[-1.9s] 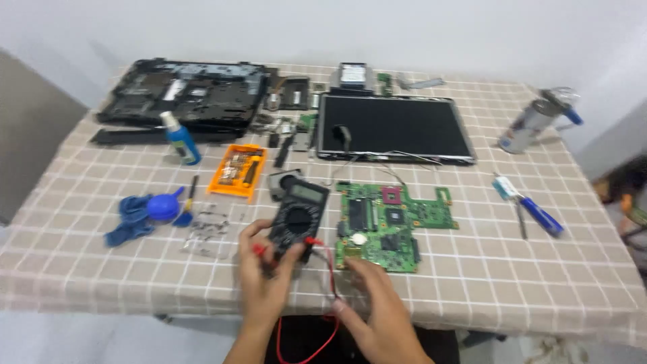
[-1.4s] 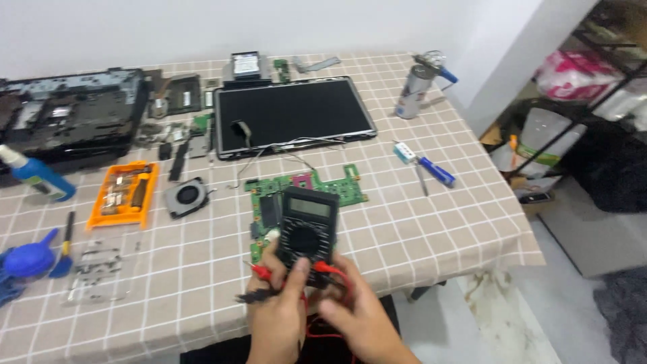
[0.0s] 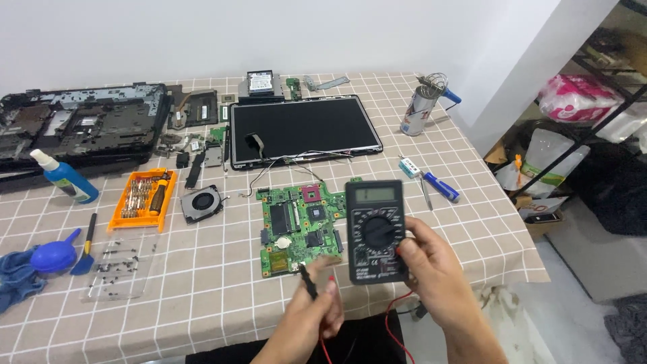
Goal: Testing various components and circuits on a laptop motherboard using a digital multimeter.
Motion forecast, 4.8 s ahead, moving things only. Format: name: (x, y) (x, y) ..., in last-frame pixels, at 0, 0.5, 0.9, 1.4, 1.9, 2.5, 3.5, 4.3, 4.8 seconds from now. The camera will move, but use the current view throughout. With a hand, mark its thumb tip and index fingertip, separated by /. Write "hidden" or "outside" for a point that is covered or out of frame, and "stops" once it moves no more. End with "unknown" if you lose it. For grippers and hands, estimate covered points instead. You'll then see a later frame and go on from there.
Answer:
black digital multimeter: (376, 232) (365, 236) (366, 249) (364, 254) (365, 256) (343, 259) (329, 262) (344, 246) (415, 212)
red test probe with lead: (332, 285) (325, 311) hidden hidden hidden hidden hidden hidden (334, 280)
black test probe with lead: (308, 283) (322, 262) (326, 279) (342, 300) (349, 307) (340, 317) (296, 288) (317, 272) (310, 261)
left hand: (334, 284)/(336, 256) (337, 276)/(340, 245) (361, 274)/(363, 258) (362, 285)/(360, 264) (366, 291)/(362, 259) (352, 289)/(344, 268) (321, 284)/(323, 277) (339, 269)/(341, 253) (332, 256)/(342, 250)
right hand: (400, 240)/(386, 225) (388, 247)/(373, 224) (391, 258)/(409, 227) (372, 270)/(367, 261) (368, 266)/(376, 265) (355, 269)/(357, 269) (324, 270)/(327, 262) (364, 272)/(370, 237) (433, 233)/(438, 211)

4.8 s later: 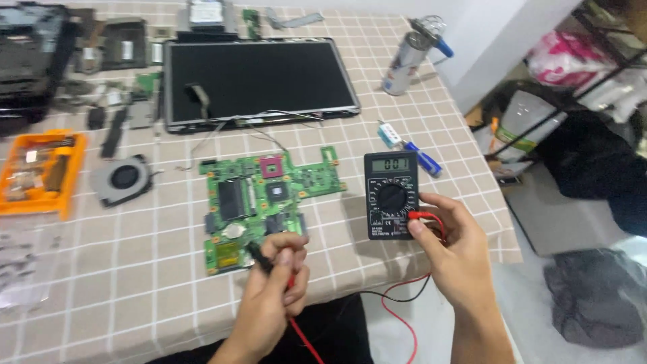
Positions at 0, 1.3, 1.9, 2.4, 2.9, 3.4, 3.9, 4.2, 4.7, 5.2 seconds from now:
red test probe with lead: (291, 282) (278, 267) (352, 210) (297, 185) (286, 152) (278, 165) (274, 171) (268, 190) (273, 189) (287, 177)
black test probe with lead: (262, 260) (231, 300) (180, 256) (202, 255) (216, 199) (229, 186) stops
left hand: (290, 252)/(303, 244) (260, 298)/(296, 298) (175, 268)/(192, 272) (194, 260)/(229, 247) (244, 199)/(251, 193) (244, 191)/(239, 180) (247, 189)/(237, 183) (246, 186)/(234, 174) stops
right hand: (412, 223)/(420, 195) (290, 303)/(275, 261) (344, 234)/(339, 204) (316, 172)/(288, 172) (284, 150)/(288, 141) (269, 166)/(273, 163) (262, 173)/(266, 173) (256, 188)/(261, 194) (258, 184)/(269, 191) (266, 179)/(282, 179)

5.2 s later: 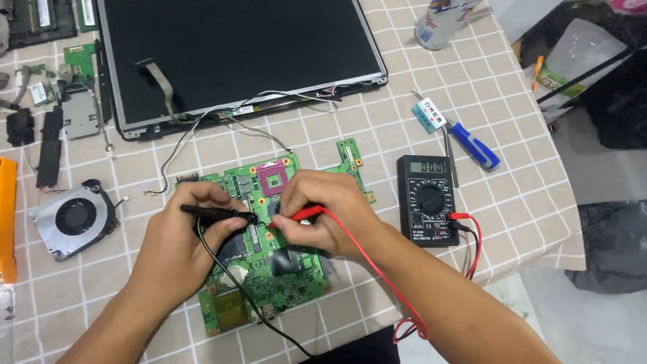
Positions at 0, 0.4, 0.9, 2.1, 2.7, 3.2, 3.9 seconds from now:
black digital multimeter: (429, 200) (429, 200) (429, 200) (429, 200) (429, 200) (427, 196) (387, 151)
red test probe with lead: (301, 214) (295, 217) (298, 217) (300, 210) (312, 199) (496, 193) (435, 132)
black test probe with lead: (217, 213) (222, 213) (220, 213) (217, 215) (212, 216) (202, 226) (205, 226)
left hand: (240, 220)/(224, 199) (244, 221)/(228, 199) (243, 222)/(227, 197) (239, 223)/(222, 197) (234, 223)/(218, 200) (230, 231)/(231, 214) (229, 231)/(230, 216)
right hand: (272, 219)/(295, 221) (270, 222)/(295, 221) (270, 221)/(287, 218) (280, 213)/(304, 215) (286, 201)/(308, 201) (402, 224)/(454, 200) (368, 190)/(403, 159)

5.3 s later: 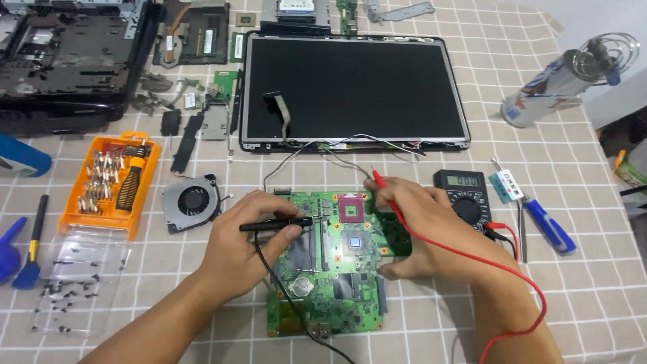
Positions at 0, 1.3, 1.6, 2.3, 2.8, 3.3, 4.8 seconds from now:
red test probe with lead: (387, 196) (366, 188) (380, 188) (338, 219) (333, 224) (331, 223) (337, 224)
black test probe with lead: (275, 224) (263, 219) (262, 222) (268, 231) (275, 234) (275, 232) (265, 233)
green laptop motherboard: (335, 259) (300, 246) stops
left hand: (298, 224)/(296, 211) (289, 223)/(285, 203) (291, 232)/(287, 217) (294, 242)/(288, 233) (295, 249)/(287, 237) (296, 245)/(292, 233) (280, 245)/(282, 236)
right hand: (383, 275)/(381, 210) (346, 244)/(351, 198) (352, 215)/(376, 184) (326, 224)/(330, 213) (317, 234)/(321, 222) (319, 233)/(320, 220) (324, 232)/(333, 228)

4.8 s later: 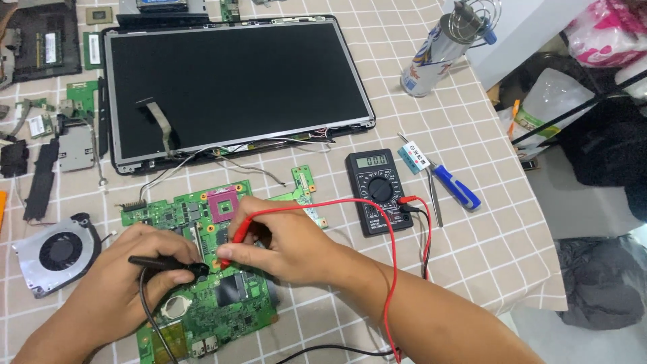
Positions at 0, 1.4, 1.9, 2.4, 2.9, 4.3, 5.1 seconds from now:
red test probe with lead: (237, 240) (242, 241) (257, 220) (272, 221) (383, 242) (266, 230) (280, 179)
black test probe with lead: (167, 264) (163, 264) (147, 282) (205, 292) (357, 331) (200, 254) (176, 249)
left hand: (189, 273)/(192, 261) (188, 275)/(189, 260) (178, 286)/(174, 267) (145, 289)/(129, 209) (402, 204)/(382, 173) (227, 256)/(229, 232) (201, 247)/(199, 234)
right hand: (220, 253)/(235, 244) (224, 253)/(242, 246) (239, 223)/(227, 223) (239, 265)/(230, 255) (382, 333)/(365, 300) (240, 254)/(233, 232) (273, 188)/(285, 160)

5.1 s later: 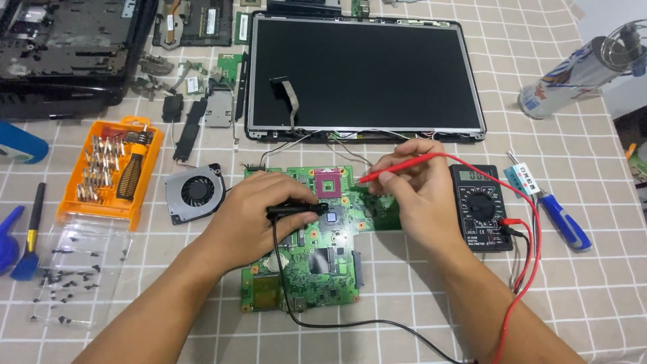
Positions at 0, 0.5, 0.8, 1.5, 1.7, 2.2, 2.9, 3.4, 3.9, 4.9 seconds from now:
red test probe with lead: (391, 169) (381, 181) (381, 181) (381, 182) (382, 179) (380, 181) (393, 196) (496, 206) (484, 233) (459, 230)
black test probe with lead: (296, 209) (317, 220) (331, 218) (340, 215) (342, 215) (342, 215) (310, 221) (430, 233) (421, 252) (403, 290)
left hand: (316, 212)/(317, 201) (332, 223)/(338, 215) (335, 223)/(343, 216) (337, 225)/(345, 223) (339, 224)/(345, 223) (336, 227)/(345, 224) (331, 219)/(331, 206) (375, 207)/(379, 197) (495, 209)/(494, 204) (493, 203)/(492, 210)
right hand: (383, 176)/(400, 151) (373, 188)/(376, 175) (374, 189)/(376, 175) (369, 183)/(378, 176) (369, 183)/(378, 177) (371, 192)/(371, 191) (378, 201)/(351, 191) (465, 252)/(458, 240) (478, 285)/(436, 268) (434, 280)/(420, 260)

